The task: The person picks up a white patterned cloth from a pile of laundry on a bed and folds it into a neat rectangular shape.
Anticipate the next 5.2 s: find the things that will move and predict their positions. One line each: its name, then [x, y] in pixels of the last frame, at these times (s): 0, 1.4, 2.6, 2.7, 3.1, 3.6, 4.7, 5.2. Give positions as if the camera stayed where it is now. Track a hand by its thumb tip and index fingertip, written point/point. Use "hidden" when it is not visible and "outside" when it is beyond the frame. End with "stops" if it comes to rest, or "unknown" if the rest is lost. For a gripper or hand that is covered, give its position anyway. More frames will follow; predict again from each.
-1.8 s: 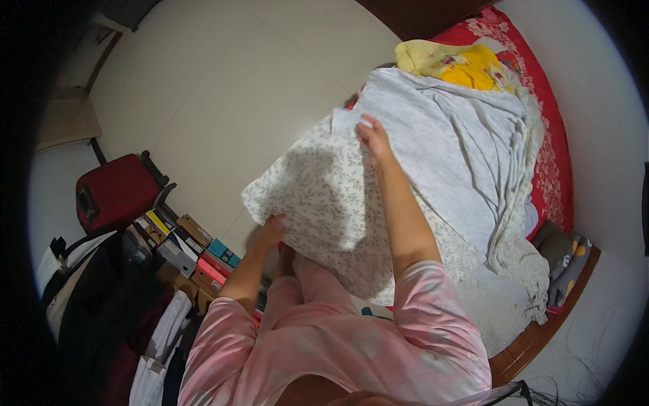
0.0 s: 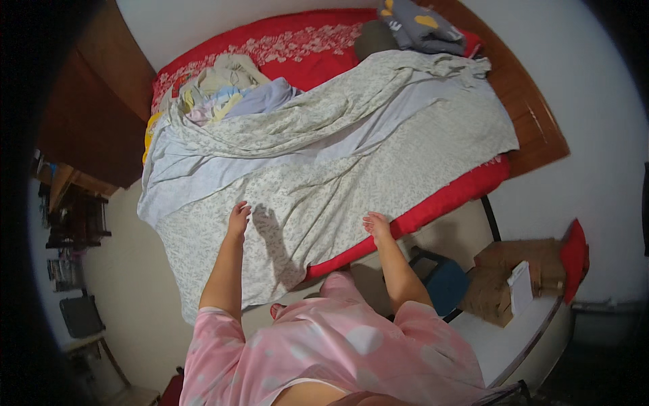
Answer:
white floral patterned sheet: [319, 167] [319, 167] [315, 161] [317, 162] [312, 167] [302, 185] [272, 184] [265, 191]
left hand: [250, 206]/[247, 202] [230, 187]/[236, 185] [276, 160]/[267, 169] [271, 157]/[261, 166] [246, 177]/[248, 177] [261, 265]/[261, 266] [211, 291]/[211, 288] [212, 226]/[197, 223]
right hand: [370, 214]/[368, 213] [347, 140]/[346, 141] [344, 179]/[344, 186] [350, 188]/[351, 195] [363, 214]/[366, 219] [349, 228]/[353, 234] [222, 188]/[228, 169] [234, 256]/[227, 253]

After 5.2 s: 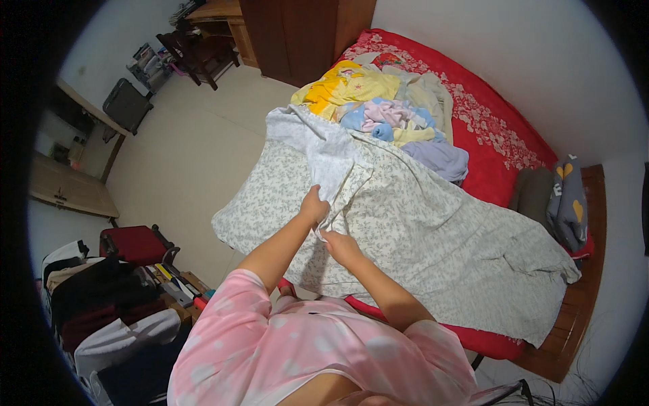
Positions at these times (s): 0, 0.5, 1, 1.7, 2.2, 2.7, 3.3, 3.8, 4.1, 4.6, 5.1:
white floral patterned sheet: [385, 218] [363, 219] [337, 212] [324, 206] [324, 195] [316, 198] [295, 199] [301, 205] [298, 208] [287, 205] [306, 204]
left hand: [329, 202]/[319, 185] [322, 209]/[320, 199] [257, 165]/[259, 154] [222, 222]/[225, 220] [222, 239]/[223, 237] [230, 236]/[234, 234] [223, 236]/[226, 235] [227, 242]/[231, 241] [230, 247]/[233, 248] [214, 222]/[215, 222] [248, 244]/[249, 237]
right hand: [328, 244]/[324, 235] [307, 256]/[301, 244] [318, 259]/[316, 242] [319, 262]/[317, 255] [310, 233]/[309, 228] [284, 157]/[284, 155] [293, 106]/[298, 97] [286, 161]/[281, 154] [283, 152]/[284, 149] [268, 144]/[266, 130] [301, 203]/[300, 197]

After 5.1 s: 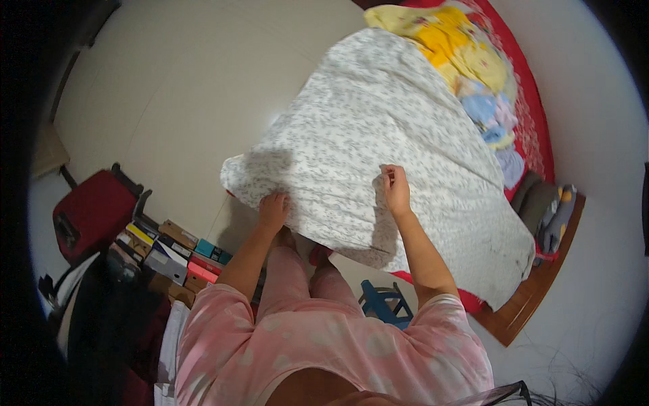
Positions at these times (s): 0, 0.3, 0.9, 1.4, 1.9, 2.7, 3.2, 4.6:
white floral patterned sheet: [375, 167] [404, 192] [445, 229] [448, 231] [448, 233] [417, 188] [417, 188] [423, 207]
left hand: [285, 208]/[285, 198] [308, 216]/[311, 206] [376, 251]/[384, 246] [378, 275]/[380, 273] [374, 267]/[380, 263] [433, 266]/[434, 261] [440, 278]/[439, 274] [436, 283]/[439, 277]
right hand: [387, 177]/[387, 168] [434, 227]/[434, 224] [416, 275]/[417, 272] [437, 252]/[433, 249] [418, 280]/[420, 282] [432, 305]/[433, 302] [448, 283]/[446, 281] [459, 280]/[456, 280]

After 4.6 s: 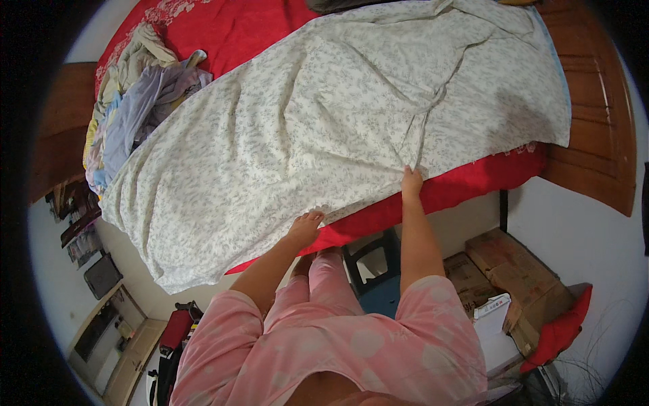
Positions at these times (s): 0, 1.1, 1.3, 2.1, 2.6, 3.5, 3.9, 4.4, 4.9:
white floral patterned sheet: [314, 127] [329, 104] [329, 104] [329, 104] [356, 114] [342, 130] [337, 129] [346, 124] [342, 118]
left hand: [320, 232]/[324, 216] [315, 209]/[315, 193] [333, 196]/[332, 179] [426, 153]/[420, 141] [433, 132]/[433, 120] [408, 128]/[406, 116] [386, 100]/[386, 94] [385, 96]/[388, 90] [445, 100]/[438, 93]
right hand: [407, 165]/[411, 166] [434, 226]/[438, 221] [452, 216]/[453, 211] [475, 85]/[473, 83] [469, 19]/[470, 15] [410, 93]/[402, 83] [411, 86]/[407, 90] [435, 118]/[439, 124] [450, 109]/[446, 103]

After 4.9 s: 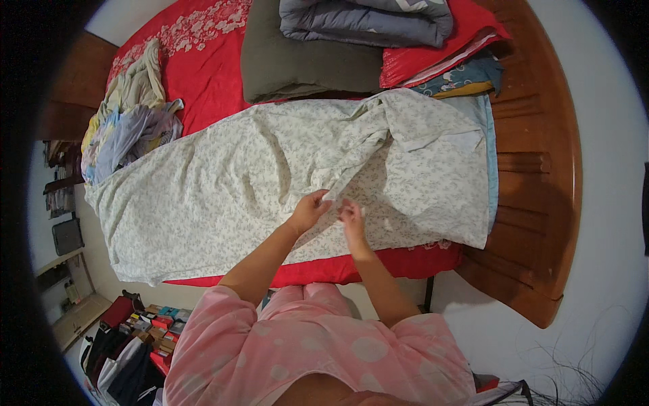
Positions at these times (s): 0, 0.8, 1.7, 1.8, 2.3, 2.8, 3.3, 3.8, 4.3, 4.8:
white floral patterned sheet: [289, 183] [287, 184] [286, 177] [286, 176] [295, 179] [290, 177] [303, 181] [326, 182] [330, 185] [324, 181]
left hand: [331, 204]/[331, 196] [326, 240]/[334, 227] [354, 243]/[358, 225] [348, 254]/[365, 243] [374, 210]/[377, 201] [386, 168]/[364, 159] [393, 131]/[388, 134] [420, 61]/[427, 67] [440, 89]/[428, 80] [430, 41]/[426, 45]
right hand: [342, 210]/[343, 203] [458, 204]/[451, 204] [373, 257]/[366, 248] [406, 253]/[389, 241] [424, 241]/[426, 230] [471, 233]/[474, 227] [432, 170]/[432, 169] [471, 85]/[467, 84] [443, 118]/[442, 117] [423, 189]/[424, 188]

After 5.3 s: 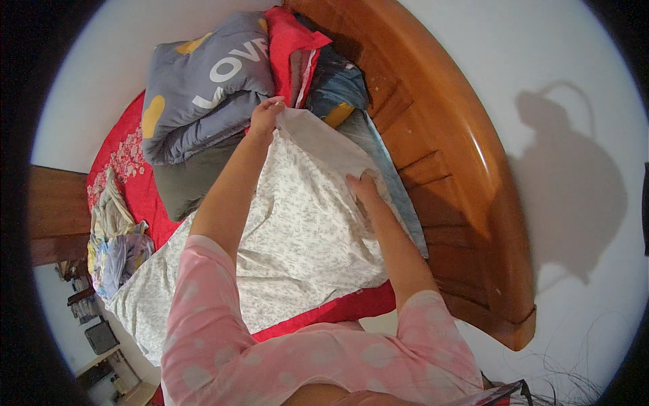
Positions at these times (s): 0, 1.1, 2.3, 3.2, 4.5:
white floral patterned sheet: [279, 239] [295, 230] [283, 257] [282, 261] [222, 285]
left hand: [283, 104]/[283, 99] [325, 99]/[326, 73] [335, 292]/[336, 286] [382, 295]/[384, 281] [312, 326]/[318, 322]
right hand: [348, 175]/[355, 173] [396, 207]/[398, 206] [416, 258]/[425, 250] [423, 266]/[430, 261] [318, 162]/[318, 158]

